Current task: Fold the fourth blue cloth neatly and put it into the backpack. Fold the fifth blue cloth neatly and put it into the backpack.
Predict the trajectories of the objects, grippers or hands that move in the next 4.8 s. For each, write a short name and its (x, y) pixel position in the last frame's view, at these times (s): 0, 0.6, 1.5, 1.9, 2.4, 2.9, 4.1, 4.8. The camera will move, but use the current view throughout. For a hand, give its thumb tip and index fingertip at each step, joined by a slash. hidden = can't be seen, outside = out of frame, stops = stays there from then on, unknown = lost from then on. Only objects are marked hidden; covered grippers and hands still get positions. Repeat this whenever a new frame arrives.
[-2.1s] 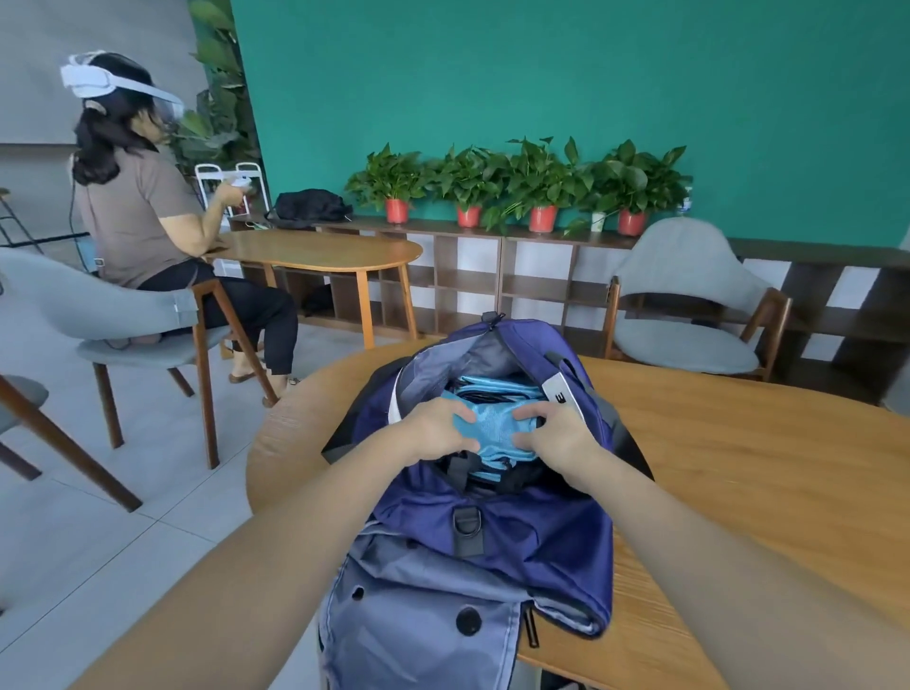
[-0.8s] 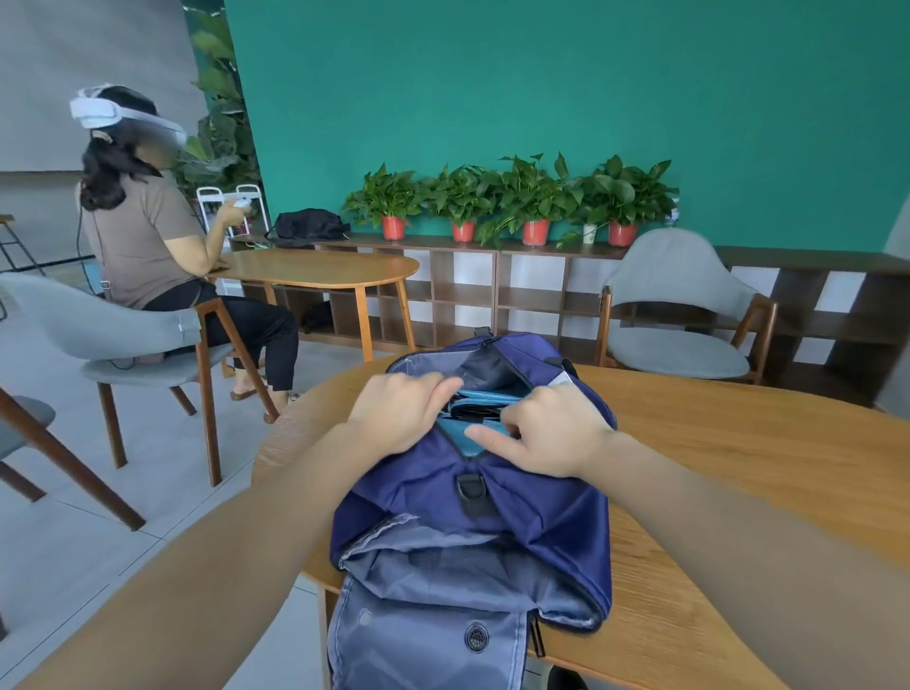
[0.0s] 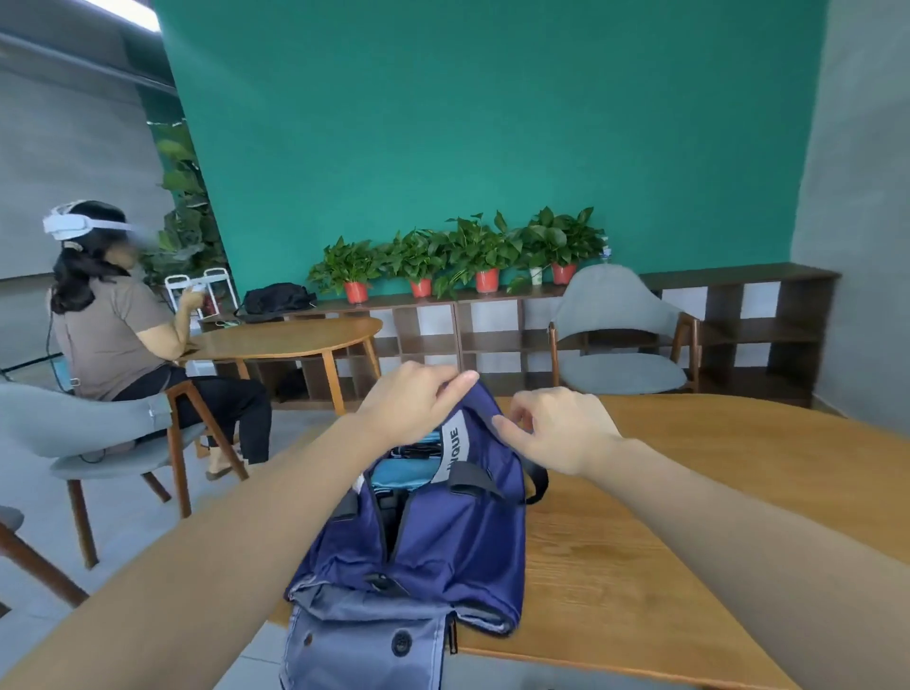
light blue cloth vest with black trim: hidden outside outside outside outside outside outside (887, 270)
left hand: (471, 370)/(440, 402) outside outside outside outside outside outside outside
right hand: (495, 418)/(517, 425) outside outside outside outside outside outside outside

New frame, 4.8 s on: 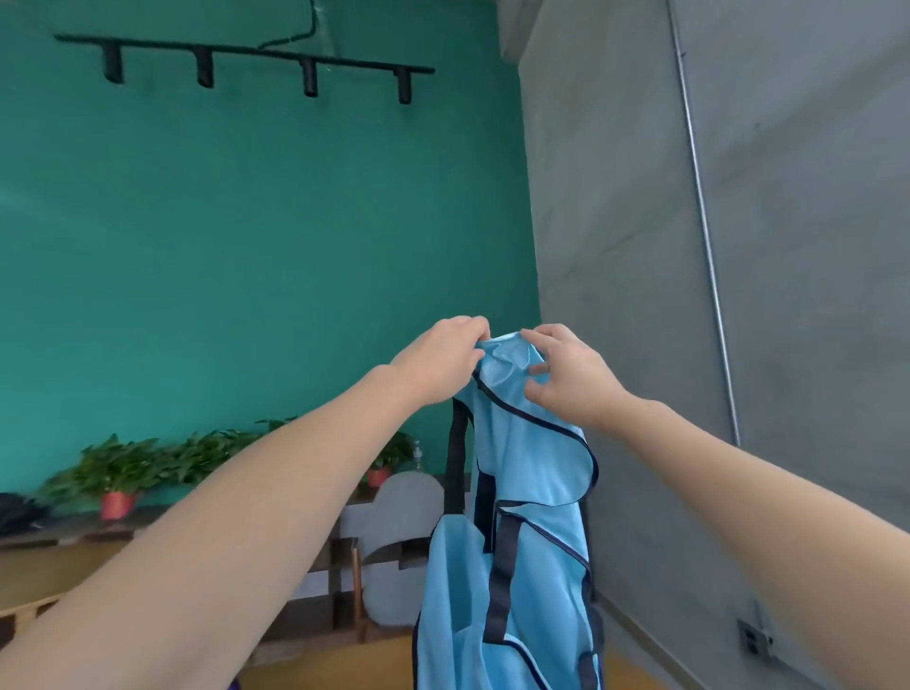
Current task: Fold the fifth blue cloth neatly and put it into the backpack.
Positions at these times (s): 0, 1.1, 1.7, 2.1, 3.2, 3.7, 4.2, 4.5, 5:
light blue cloth vest with black trim: (515, 548) outside outside outside outside outside outside outside outside
left hand: (477, 345)/(480, 349) outside outside (359, 683)/(363, 671) outside outside outside outside outside
right hand: (533, 382)/(522, 334) outside outside (496, 656)/(498, 675) outside outside outside outside outside

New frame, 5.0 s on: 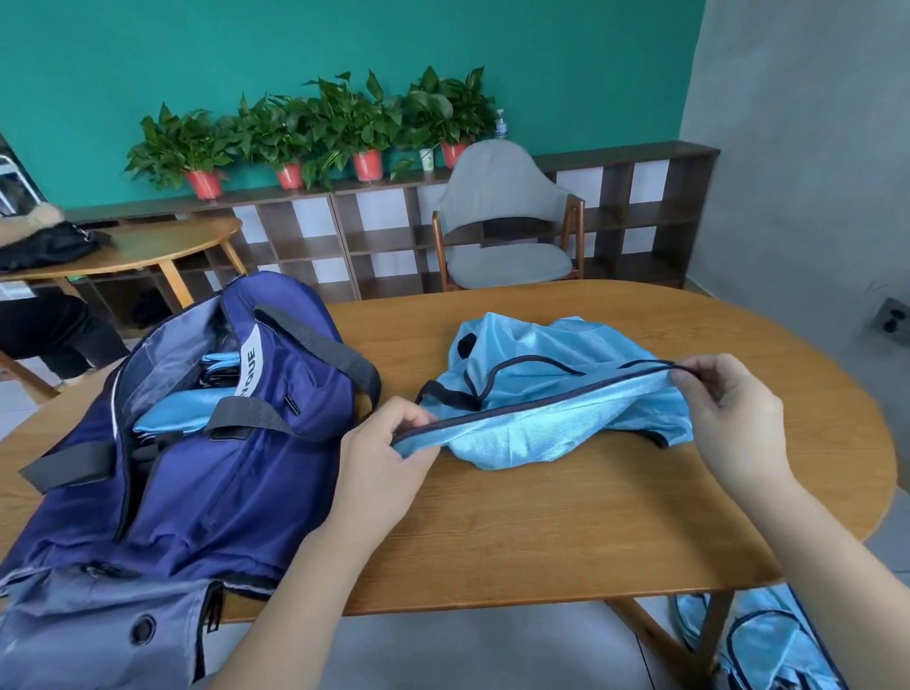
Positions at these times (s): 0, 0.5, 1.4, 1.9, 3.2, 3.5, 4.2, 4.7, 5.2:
light blue cloth vest with black trim: (547, 391) (555, 393) (548, 413) (541, 418) (534, 416) (550, 404) (532, 403) (547, 338) (552, 104)
left hand: (432, 444)/(430, 433) (375, 435)/(369, 431) (500, 419)/(516, 410) (520, 374)/(528, 333) (445, 507)/(445, 495) (470, 481)/(464, 468) (386, 402)/(396, 395) (338, 189)/(357, 188) unknown
right hand: (681, 375)/(676, 371) (714, 377)/(700, 368) (559, 384)/(568, 362) (528, 374)/(520, 363) (568, 467)/(569, 462) (489, 511)/(499, 483) (557, 434)/(561, 427) (693, 315)/(700, 305) unknown

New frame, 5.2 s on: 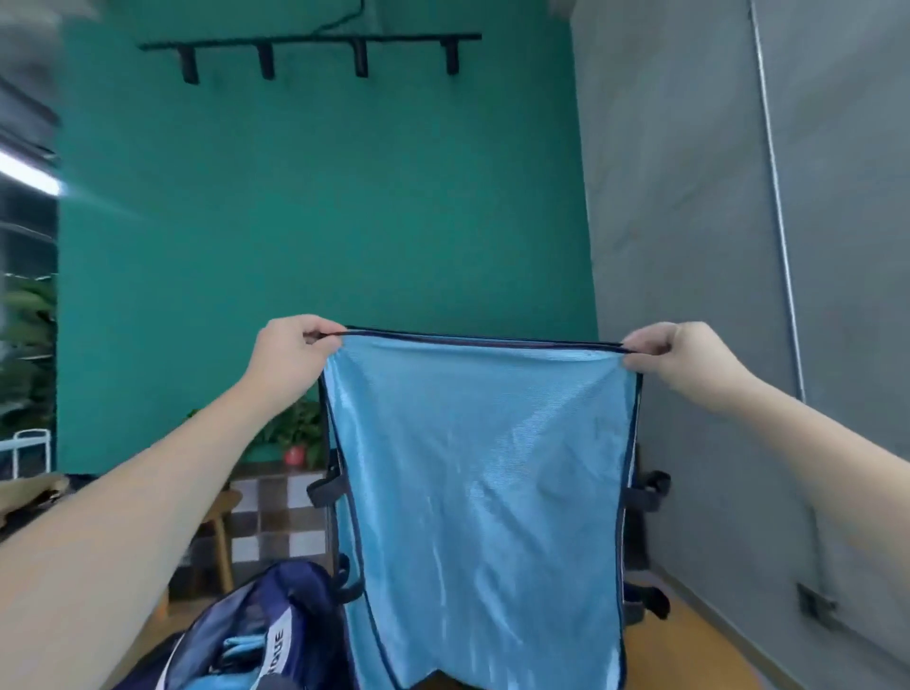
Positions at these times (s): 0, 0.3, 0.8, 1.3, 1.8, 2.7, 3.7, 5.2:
light blue cloth vest with black trim: (483, 519) (487, 495) (503, 470) (506, 498) (502, 490) (534, 622) outside outside
left hand: (340, 339)/(348, 333) (312, 275)/(322, 260) (312, 248)/(312, 231) (339, 305)/(338, 302) (394, 358)/(389, 364) (402, 638)/(409, 637) (425, 666)/(424, 672) (427, 662)/(430, 665)
right hand: (622, 363)/(624, 353) (659, 275)/(658, 257) (681, 249)/(695, 230) (653, 303)/(659, 300) (590, 354)/(595, 354) (677, 617)/(679, 618) (616, 645)/(621, 656) (632, 641)/(634, 647)

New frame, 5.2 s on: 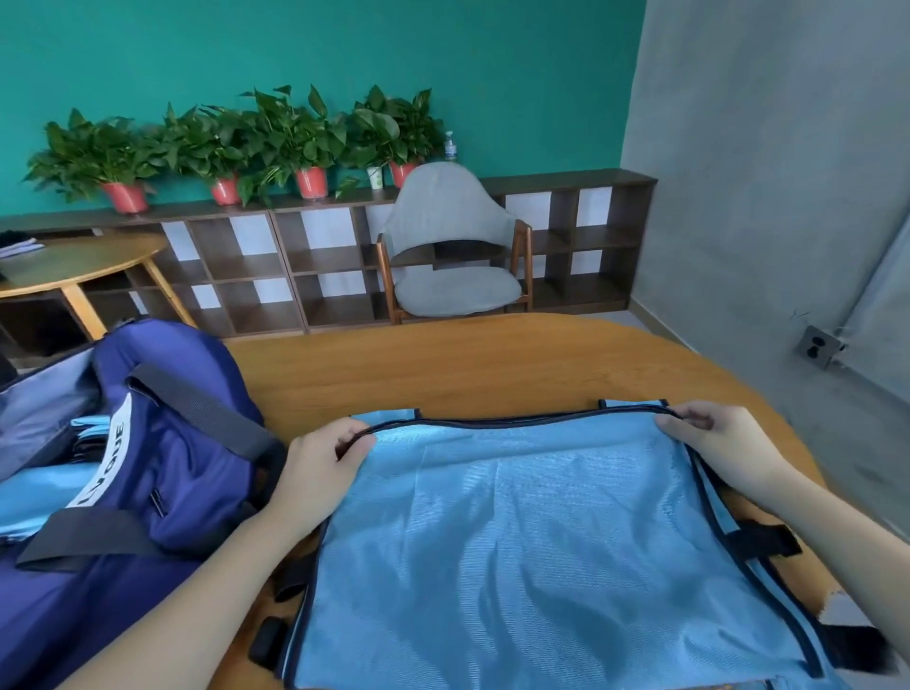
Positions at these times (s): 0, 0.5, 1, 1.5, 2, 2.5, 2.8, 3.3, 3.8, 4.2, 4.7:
light blue cloth vest with black trim: (526, 548) (524, 533) (520, 536) (550, 519) (488, 520) (522, 491) (529, 497) (546, 544) (545, 562) (549, 613) (554, 618)
left hand: (370, 439)/(373, 443) (378, 422)/(375, 409) (473, 481)/(461, 443) (446, 469)/(429, 425) (463, 446)/(422, 418) (515, 447)/(501, 408) (494, 598)/(483, 559) outside/(439, 660) outside outside (386, 534)/(381, 528)
right hand: (658, 416)/(657, 421) (644, 410)/(658, 429) (543, 491)/(544, 456) (620, 473)/(657, 475) (586, 518)/(575, 460) (616, 546)/(617, 486) (661, 581)/(659, 549) outside/(686, 623) outside/(702, 632) outside (689, 532)/(673, 520)

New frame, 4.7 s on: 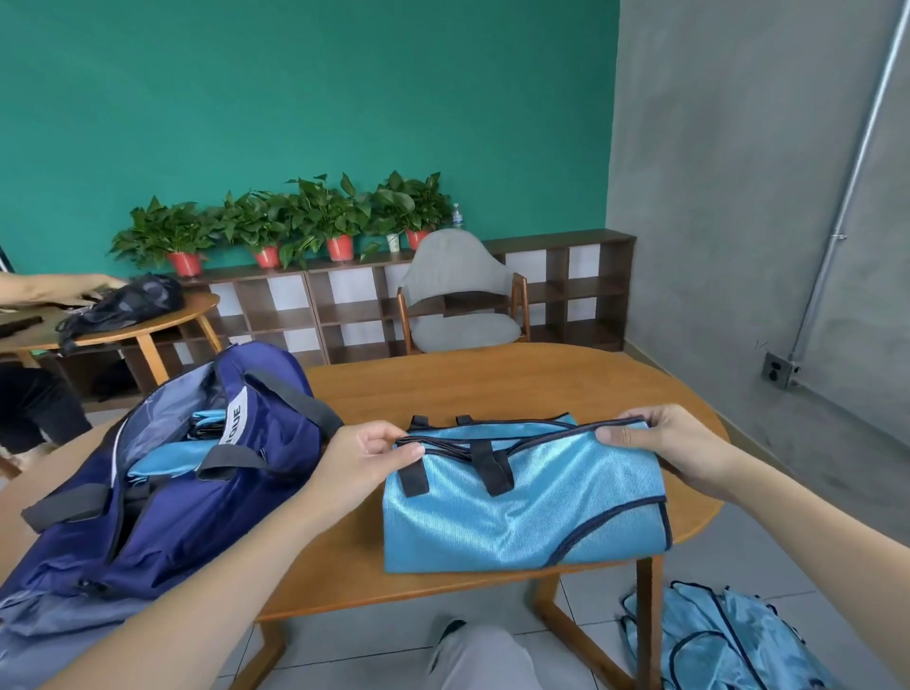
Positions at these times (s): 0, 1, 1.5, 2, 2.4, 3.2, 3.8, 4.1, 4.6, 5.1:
light blue cloth vest with black trim: (523, 495) (510, 487) (497, 478) (516, 472) (530, 484) (520, 483) (529, 482) (535, 484) (523, 474) (521, 472)
left hand: (422, 448)/(418, 447) (414, 429)/(405, 426) (412, 421)/(414, 418) (431, 442)/(433, 421) (442, 440)/(445, 427) (467, 463)/(465, 431) (479, 461)/(476, 420) (497, 471)/(485, 432) (494, 464)/(489, 429) (496, 532)/(497, 529)
right hand: (600, 438)/(598, 442) (558, 423)/(568, 401) (488, 456)/(470, 430) (471, 452)/(485, 424) (476, 450)/(485, 437) (505, 428)/(526, 405) (520, 423)/(526, 396) (516, 420)/(541, 398) (536, 458)/(534, 446) (586, 530)/(576, 508)

